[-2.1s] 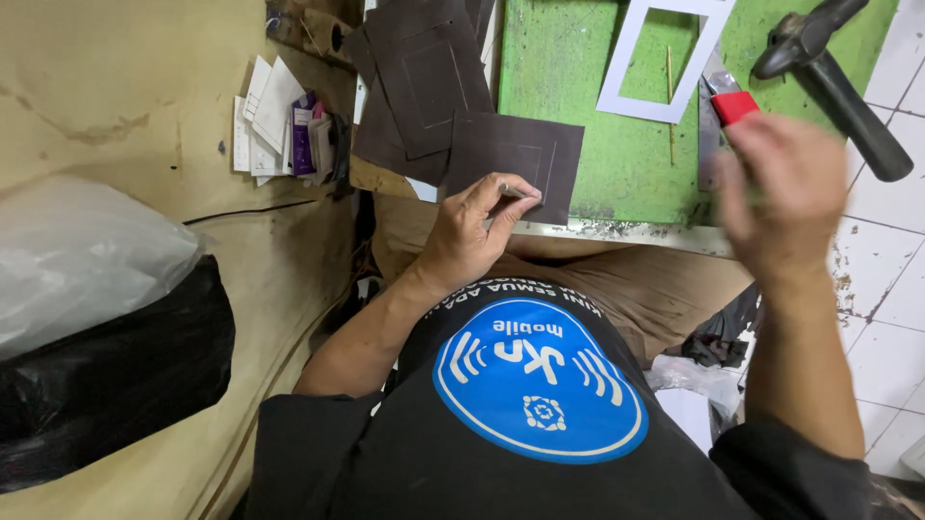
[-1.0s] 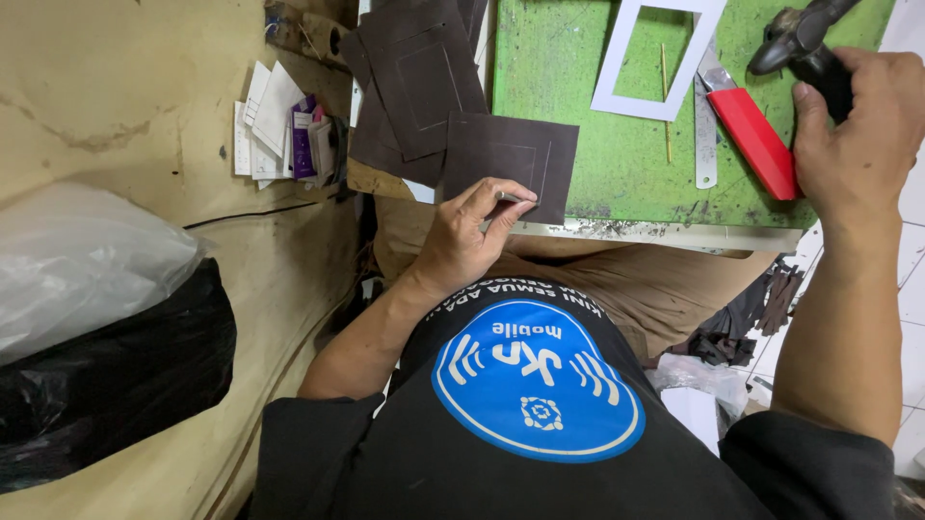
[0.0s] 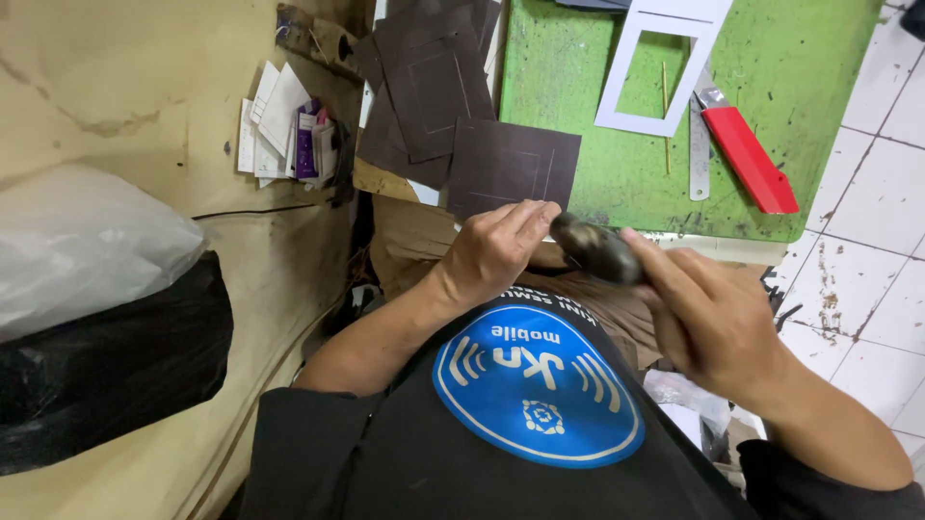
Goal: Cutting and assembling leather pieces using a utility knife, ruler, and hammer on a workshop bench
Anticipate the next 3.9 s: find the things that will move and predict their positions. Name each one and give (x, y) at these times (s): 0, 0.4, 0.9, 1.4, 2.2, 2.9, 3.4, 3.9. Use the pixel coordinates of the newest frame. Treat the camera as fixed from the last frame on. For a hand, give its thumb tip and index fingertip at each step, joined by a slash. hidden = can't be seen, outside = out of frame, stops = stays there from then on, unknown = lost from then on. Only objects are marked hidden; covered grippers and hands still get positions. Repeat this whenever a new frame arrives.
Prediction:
black-handled hammer: (624, 266) (684, 222) (667, 167) (644, 136) (661, 161) (631, 190) (620, 193) (620, 193)
thin metal punch: (552, 217) (521, 205) (443, 199) (448, 185) (457, 161) (490, 176) stops
dark brown leather piece: (515, 170) (514, 169) (514, 169) (541, 183) (551, 151) stops
left hand: (548, 221)/(556, 204) (530, 212)/(538, 201) (459, 217)/(464, 230) (524, 249)/(525, 240) (471, 169)/(475, 161) (505, 189)/(509, 183) (506, 182)/(509, 177) (509, 187)/(512, 184)
right hand: (648, 292)/(637, 241) (672, 256)/(673, 209) (670, 189)/(674, 150) (581, 210)/(639, 126) (631, 181)/(669, 135) (637, 204)/(626, 202) (622, 209)/(609, 201) (620, 209)/(610, 201)

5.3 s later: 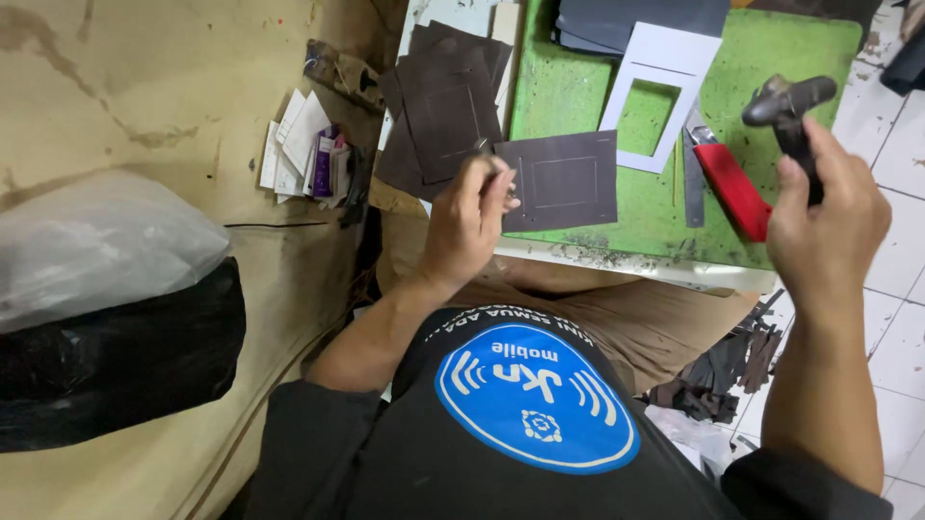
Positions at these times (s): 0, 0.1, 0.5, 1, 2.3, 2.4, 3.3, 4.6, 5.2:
thin metal punch: (490, 159) (535, 134) (682, 135) (704, 108) (735, 117) stops
dark brown leather piece: (559, 181) (559, 181) (559, 181) (588, 182) (577, 250) (570, 234) (570, 208) (576, 166) (581, 160)
red utility knife: (727, 182) (727, 182) (727, 182) (727, 182) (699, 183) (703, 183) (642, 223) (656, 264) (580, 260)
steel ruler: (692, 176) (692, 176) (692, 176) (692, 176) (692, 176) (692, 176) (608, 170) (604, 205) (531, 206)
left hand: (506, 183)/(510, 176) (539, 167)/(537, 165) (667, 166)/(663, 162) (585, 187)/(574, 139) (567, 210)/(578, 154) (583, 198)/(597, 155) (555, 170)/(574, 152) (531, 176)/(534, 133) (529, 204)/(525, 166)
right hand: (786, 165)/(803, 117) (786, 149)/(804, 106) (691, 146)/(689, 140) (715, 119)/(729, 123) (665, 209)/(697, 206) (665, 211)/(698, 209) (618, 242)/(632, 238) (602, 279)/(615, 246) (536, 278)/(546, 248)

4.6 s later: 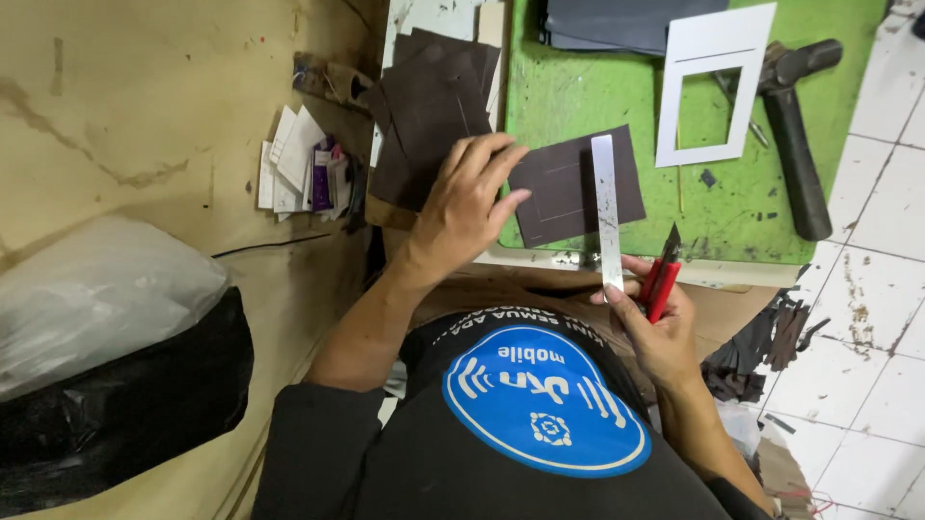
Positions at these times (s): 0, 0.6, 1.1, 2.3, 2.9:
dark brown leather piece: (572, 185) (578, 182) (580, 185) (546, 188) (547, 188)
red utility knife: (663, 277) (584, 279) (660, 276) (602, 269) (600, 271)
steel ruler: (607, 214) (531, 218) (609, 200) (547, 204) (550, 207)
left hand: (528, 191)/(528, 147) (528, 220)/(521, 182) (556, 202)/(532, 140) (555, 227)/(540, 174) (554, 232)/(542, 174)
right hand: (609, 290)/(621, 255) (541, 292)/(549, 260) (603, 279)/(617, 252) (557, 282)/(562, 257) (558, 282)/(562, 262)

